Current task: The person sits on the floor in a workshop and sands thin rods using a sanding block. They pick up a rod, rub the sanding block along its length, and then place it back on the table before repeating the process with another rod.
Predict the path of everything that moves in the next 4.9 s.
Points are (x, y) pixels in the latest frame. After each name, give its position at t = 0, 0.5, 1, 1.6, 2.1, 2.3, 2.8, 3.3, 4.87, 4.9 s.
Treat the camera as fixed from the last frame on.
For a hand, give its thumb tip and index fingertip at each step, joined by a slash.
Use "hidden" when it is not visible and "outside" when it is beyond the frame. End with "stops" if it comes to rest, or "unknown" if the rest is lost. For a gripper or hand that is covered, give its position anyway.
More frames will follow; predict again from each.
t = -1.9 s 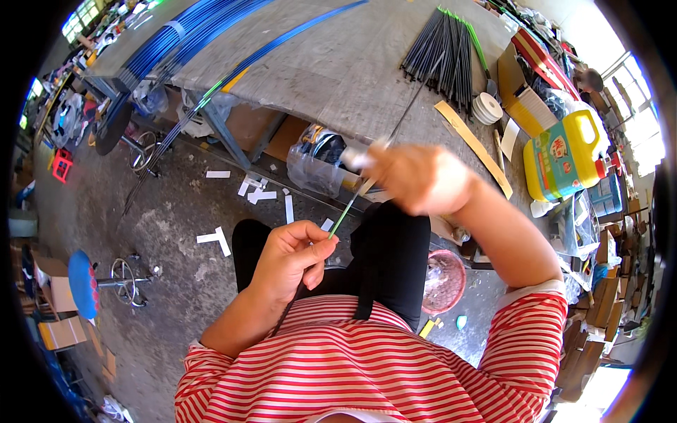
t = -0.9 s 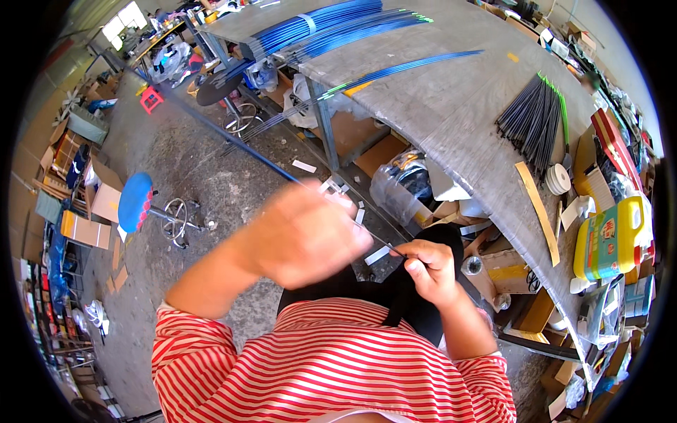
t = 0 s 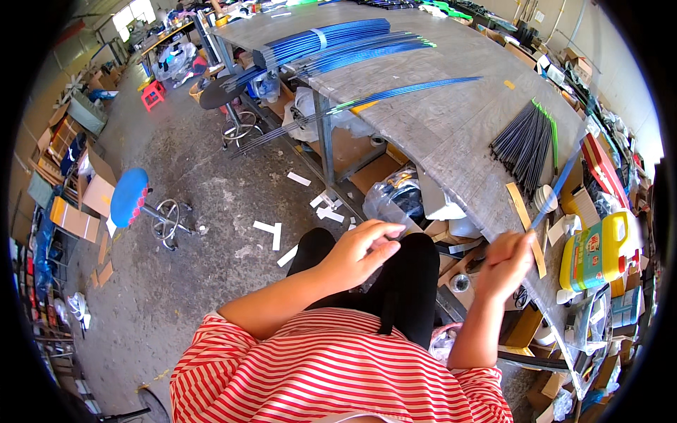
thin blue, green and black rod: (557, 185) (620, 243) (271, 186) (346, 152) (373, 155) (370, 155) (455, 173) (431, 234) (473, 206) (487, 189)
left hand: (395, 248)/(401, 229) (348, 264)/(355, 254) (315, 220)/(326, 210) (381, 195)/(387, 188) (404, 194)/(410, 183) (400, 194)/(407, 186) (435, 187)/(441, 189) (365, 274)/(365, 273) (388, 251)/(395, 256) (395, 240)/(407, 248)
right hand: (532, 235)/(505, 258) (608, 249)/(592, 261) (389, 274)/(401, 279) (449, 335)/(452, 337) (449, 333)/(451, 336) (449, 328)/(452, 332) (477, 190)/(489, 152) (412, 224)/(412, 235) (485, 192)/(487, 196) (472, 193)/(475, 196)

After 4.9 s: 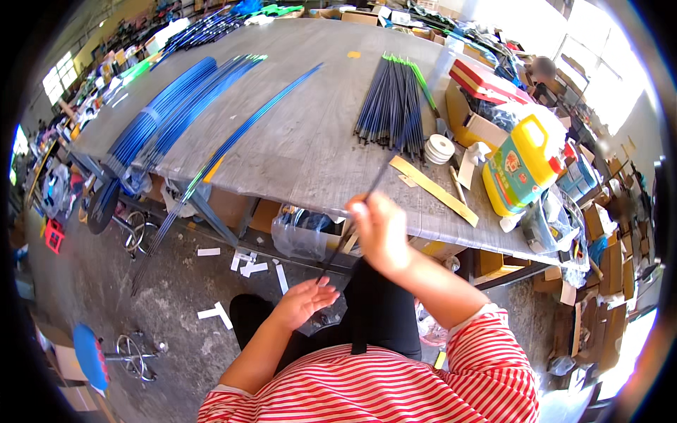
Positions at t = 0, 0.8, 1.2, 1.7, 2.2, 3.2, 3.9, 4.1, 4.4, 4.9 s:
thin blue, green and black rod: (354, 220) (413, 110) (390, 108) (360, 106) stops
thin blue, green and black rod: hidden hidden hidden hidden hidden (241, 222) (273, 185) (267, 263) (268, 348) (317, 293)
small bunch of blue, green and black rods: (196, 181) (196, 181) (198, 184) (214, 214) (221, 205) stops
left hand: (312, 280)/(328, 278) (177, 238)/(191, 235) (155, 236)/(169, 221) (174, 277)/(188, 256) (175, 276)/(190, 259) (204, 290)/(215, 275) (353, 378)/(362, 362) (301, 335)/(307, 311) (273, 347)/(264, 339) (304, 331)/(307, 355)
right hand: (352, 207)/(357, 207) (413, 130)/(423, 130) (272, 202)/(278, 195) (226, 194)/(211, 207) (281, 135)/(290, 133) (262, 182)/(260, 191) (280, 216)/(266, 213) (277, 292)/(271, 277) (292, 345)/(291, 337) (322, 288)/(314, 288)

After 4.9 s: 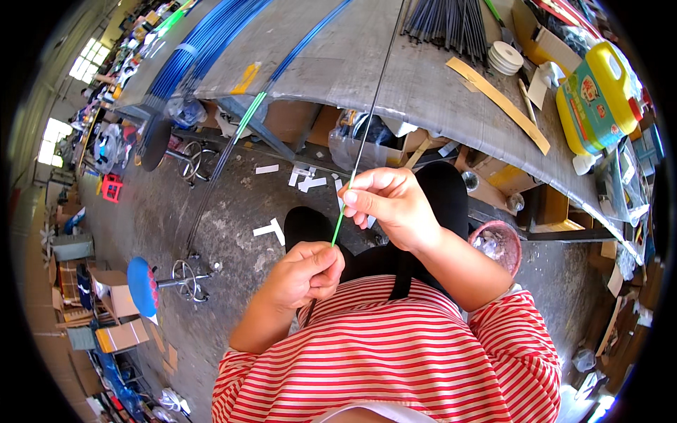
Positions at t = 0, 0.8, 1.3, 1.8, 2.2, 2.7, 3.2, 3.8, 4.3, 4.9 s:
thin blue, green and black rod: (346, 201) (353, 193) (349, 192) (351, 189) (340, 163) (322, 149) (288, 156) (300, 167) (337, 181) (347, 195)
yellow-backed sandpaper strip: (500, 103) (500, 103) (500, 103) (500, 103) (499, 102) (468, 94) (411, 151) (396, 173) (370, 86) (327, 154)
left hand: (327, 246)/(328, 276) (328, 246)/(334, 279) (327, 246)/(341, 275) (329, 244)/(346, 262) (323, 218)/(339, 223) (306, 207)/(321, 214) (278, 197)/(298, 198) (294, 207)/(308, 200) (322, 216)/(333, 189) (340, 220)/(345, 190)
right hand: (348, 195)/(342, 195) (364, 166)/(358, 170) (359, 169)/(354, 172) (358, 166)/(353, 170) (461, 93)/(472, 90) (493, 108)/(495, 97) (428, 160)/(419, 156) (464, 132)/(460, 124) (401, 127)/(398, 124) (335, 175)/(374, 179)

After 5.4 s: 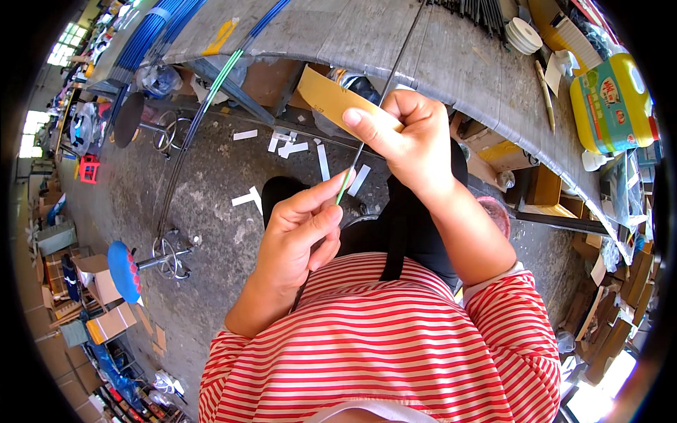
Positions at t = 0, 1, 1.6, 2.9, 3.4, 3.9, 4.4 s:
yellow-backed sandpaper strip: (347, 108) (342, 134) (340, 139) (355, 124) (364, 115) (353, 126) (341, 141)
right hand: (338, 130)/(387, 148) (334, 146)/(382, 160) (333, 150)/(376, 162) (329, 151)/(372, 161) (334, 143)/(383, 156) (338, 142)/(387, 155) (331, 155)/(376, 164)

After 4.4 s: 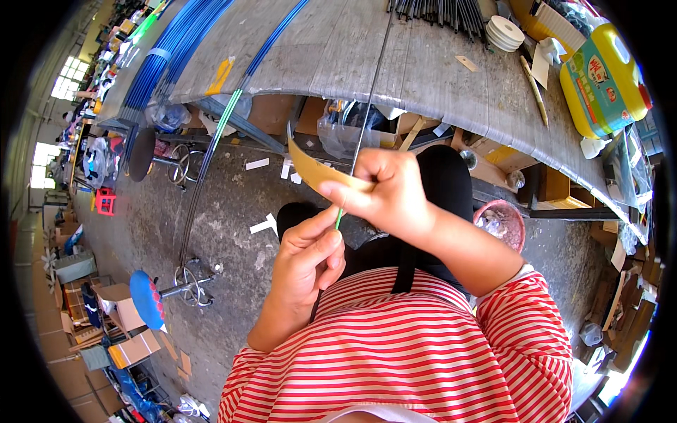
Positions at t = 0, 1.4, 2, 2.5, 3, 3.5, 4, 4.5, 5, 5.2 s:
yellow-backed sandpaper strip: (325, 176) (331, 171) (330, 172) (330, 173) (336, 148) (335, 148) (320, 175) (334, 165) (334, 144) (323, 145)
right hand: (328, 183)/(371, 186) (330, 174)/(374, 182) (326, 176)/(371, 181) (325, 181)/(368, 184) (326, 172)/(368, 179) (328, 163)/(371, 172) (324, 180)/(367, 183) (324, 177)/(366, 184) (324, 165)/(367, 176) (327, 150)/(371, 167)

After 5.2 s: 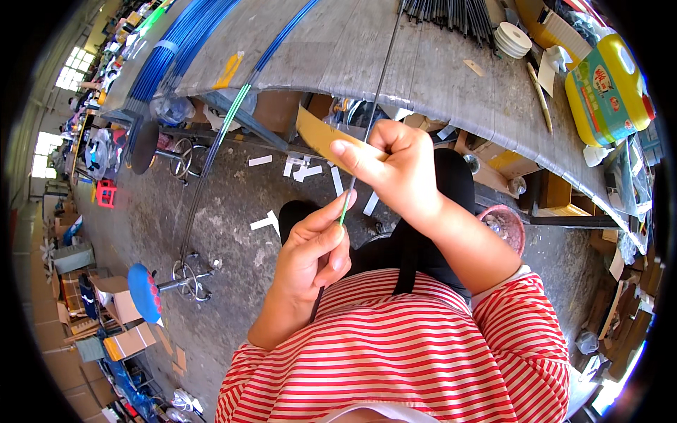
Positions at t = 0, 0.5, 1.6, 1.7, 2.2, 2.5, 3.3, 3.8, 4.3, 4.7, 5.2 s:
thin blue, green and black rod: (351, 188) (352, 196) (356, 202) (360, 193) (359, 187) (358, 186) (354, 186) (348, 197) (346, 199) (352, 187) (348, 194)
yellow-backed sandpaper strip: (333, 142) (329, 162) (335, 164) (344, 138) (341, 145) (356, 147) (338, 152) (332, 172) (334, 170) (339, 150) (339, 166)
right hand: (337, 147)/(380, 166) (339, 169)/(383, 179) (342, 174)/(385, 184) (350, 152)/(391, 169) (348, 152)/(388, 166) (351, 150)/(389, 165) (343, 159)/(385, 174) (334, 178)/(376, 185) (331, 182)/(375, 186) (337, 164)/(376, 179) (335, 169)/(377, 178)

